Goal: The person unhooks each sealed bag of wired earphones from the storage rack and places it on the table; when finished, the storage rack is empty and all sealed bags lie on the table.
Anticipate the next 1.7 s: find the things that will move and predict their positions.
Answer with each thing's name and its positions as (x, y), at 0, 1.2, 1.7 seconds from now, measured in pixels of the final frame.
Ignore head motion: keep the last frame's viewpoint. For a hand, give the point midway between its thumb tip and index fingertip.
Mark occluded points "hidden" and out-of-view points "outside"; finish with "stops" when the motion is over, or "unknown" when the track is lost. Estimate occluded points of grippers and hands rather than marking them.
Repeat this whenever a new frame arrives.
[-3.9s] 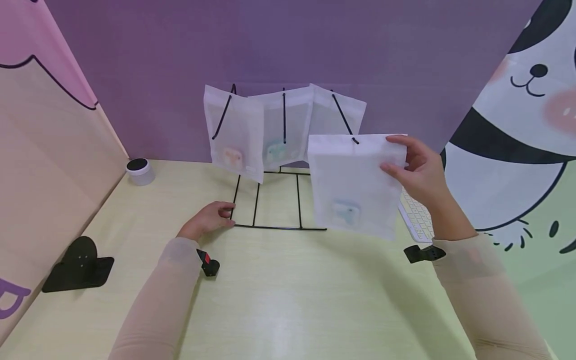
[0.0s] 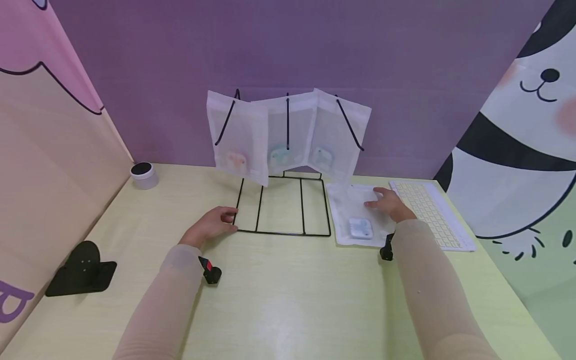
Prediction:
right hand: (378, 196) (378, 143) (360, 128)

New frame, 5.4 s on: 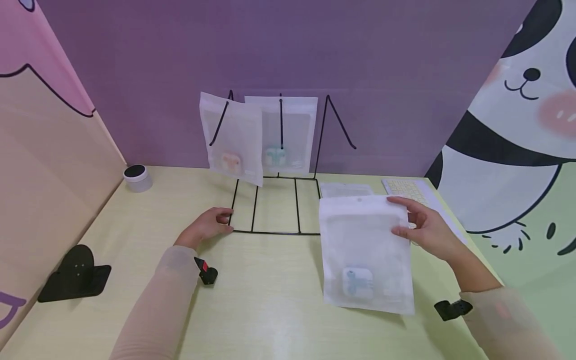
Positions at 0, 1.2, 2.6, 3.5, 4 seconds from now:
white bag of blue earphones: (366, 254) (377, 292) (369, 294) stops
right hand: (394, 214) (391, 256) (358, 213) (319, 144) (315, 133)

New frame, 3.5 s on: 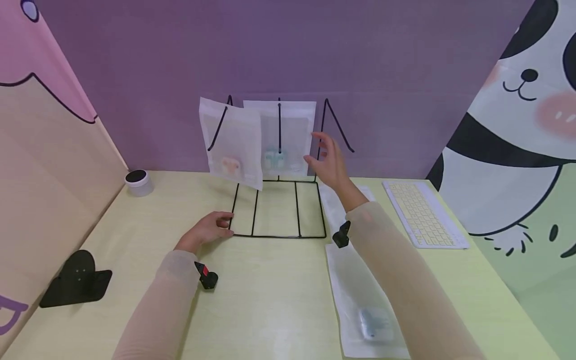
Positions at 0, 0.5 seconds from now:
right hand: (318, 147) (314, 136)

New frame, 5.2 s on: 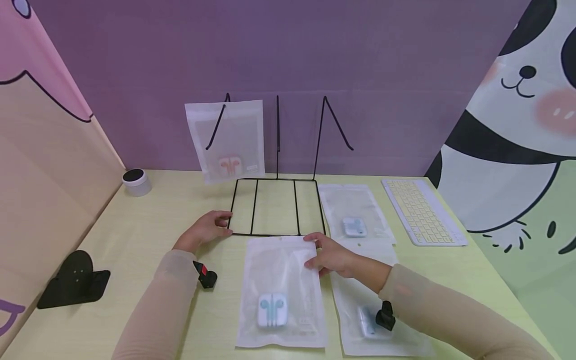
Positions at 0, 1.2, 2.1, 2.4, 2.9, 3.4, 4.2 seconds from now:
left hand: (246, 221) (246, 221) (246, 221) (246, 221) (243, 204) (220, 147) (218, 121)
right hand: (314, 250) (323, 230) (328, 221) stops

